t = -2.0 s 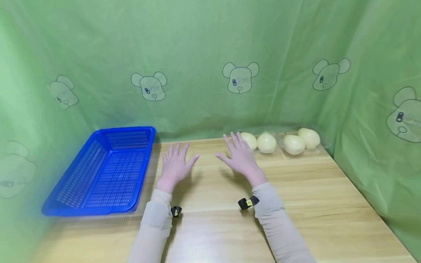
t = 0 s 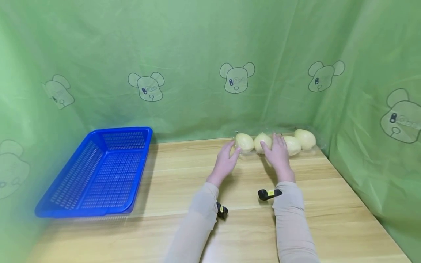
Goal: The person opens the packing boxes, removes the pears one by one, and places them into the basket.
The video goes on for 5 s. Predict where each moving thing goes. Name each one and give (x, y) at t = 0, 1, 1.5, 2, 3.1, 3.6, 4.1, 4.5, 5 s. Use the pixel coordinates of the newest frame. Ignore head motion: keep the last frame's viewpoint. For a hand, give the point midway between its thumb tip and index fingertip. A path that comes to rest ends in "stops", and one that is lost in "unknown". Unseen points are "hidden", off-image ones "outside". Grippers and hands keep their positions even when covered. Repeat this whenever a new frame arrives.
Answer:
clear plastic clamshell box: (253, 144) (251, 145) (246, 146) (237, 148) (217, 155) (209, 158) stops
pale yellow pear: (244, 143) (241, 144) (236, 145) (228, 146) (208, 154) (200, 158) (197, 159) stops
pale yellow pear: (262, 143) (260, 144) (255, 145) (247, 146) (228, 155) (220, 159) (217, 160) stops
left hand: (247, 143) (249, 146) (243, 147) (232, 148) (206, 152) (195, 153) (191, 153) (189, 153) (187, 151)
right hand: (278, 136) (274, 138) (269, 139) (260, 140) (242, 148) (233, 153) (228, 152) (210, 162) (202, 178)

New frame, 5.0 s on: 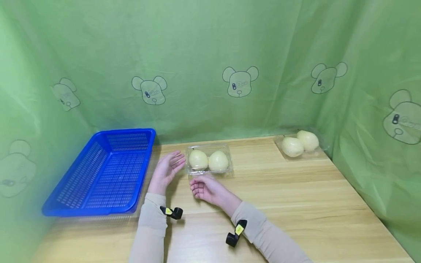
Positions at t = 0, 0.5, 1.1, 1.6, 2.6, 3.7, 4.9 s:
left hand: (189, 152) (189, 152) (191, 154) (197, 157) stops

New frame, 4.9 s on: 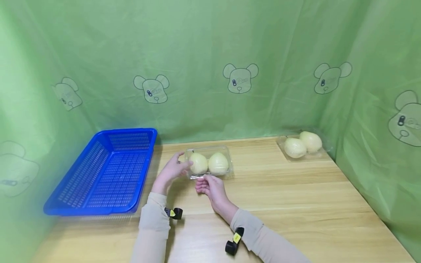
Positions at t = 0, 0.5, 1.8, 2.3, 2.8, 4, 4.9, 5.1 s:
left hand: (199, 156) (203, 162) (211, 160) (212, 160) (212, 159) (204, 147) (197, 143) (196, 144)
right hand: (211, 177) (224, 174) (223, 174) (224, 175) (223, 175) (223, 175) (236, 170) (237, 169)

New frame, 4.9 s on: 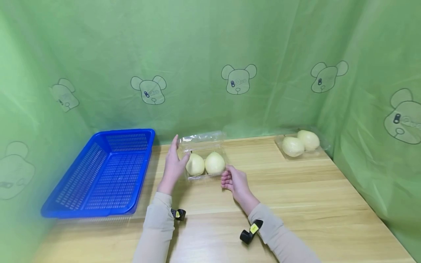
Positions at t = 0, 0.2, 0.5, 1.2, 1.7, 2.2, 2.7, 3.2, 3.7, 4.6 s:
left hand: (194, 143) (194, 144) (194, 146) (196, 149) (196, 152) (196, 154) (197, 154) (197, 156) (197, 156) (207, 158)
right hand: (234, 170) (235, 169) (237, 163) stops

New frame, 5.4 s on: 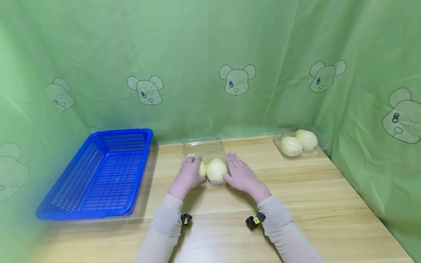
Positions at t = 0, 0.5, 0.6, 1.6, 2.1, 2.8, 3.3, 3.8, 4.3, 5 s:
pale yellow pear: (197, 170) (198, 170) (197, 170) (197, 167) (197, 165) (193, 161) (190, 159) (185, 155) (178, 151) (168, 146)
left hand: (213, 166) (214, 167) (214, 167) (214, 164) (213, 162) (209, 159) (207, 156) (200, 153) (194, 149) (185, 143)

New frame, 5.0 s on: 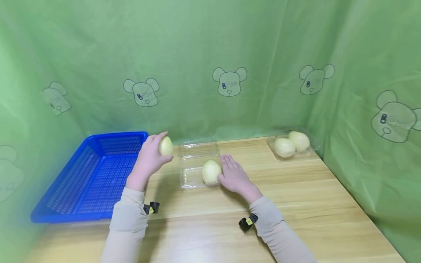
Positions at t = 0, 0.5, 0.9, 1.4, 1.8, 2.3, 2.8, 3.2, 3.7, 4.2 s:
pale yellow pear: (164, 147) (154, 141) (143, 137) (135, 136) (128, 135) (125, 136) (126, 142) (129, 147) (131, 152) (131, 156)
left hand: (181, 144) (170, 138) (160, 135) (151, 133) (143, 132) (141, 133) (141, 140) (144, 145) (146, 148) (147, 153)

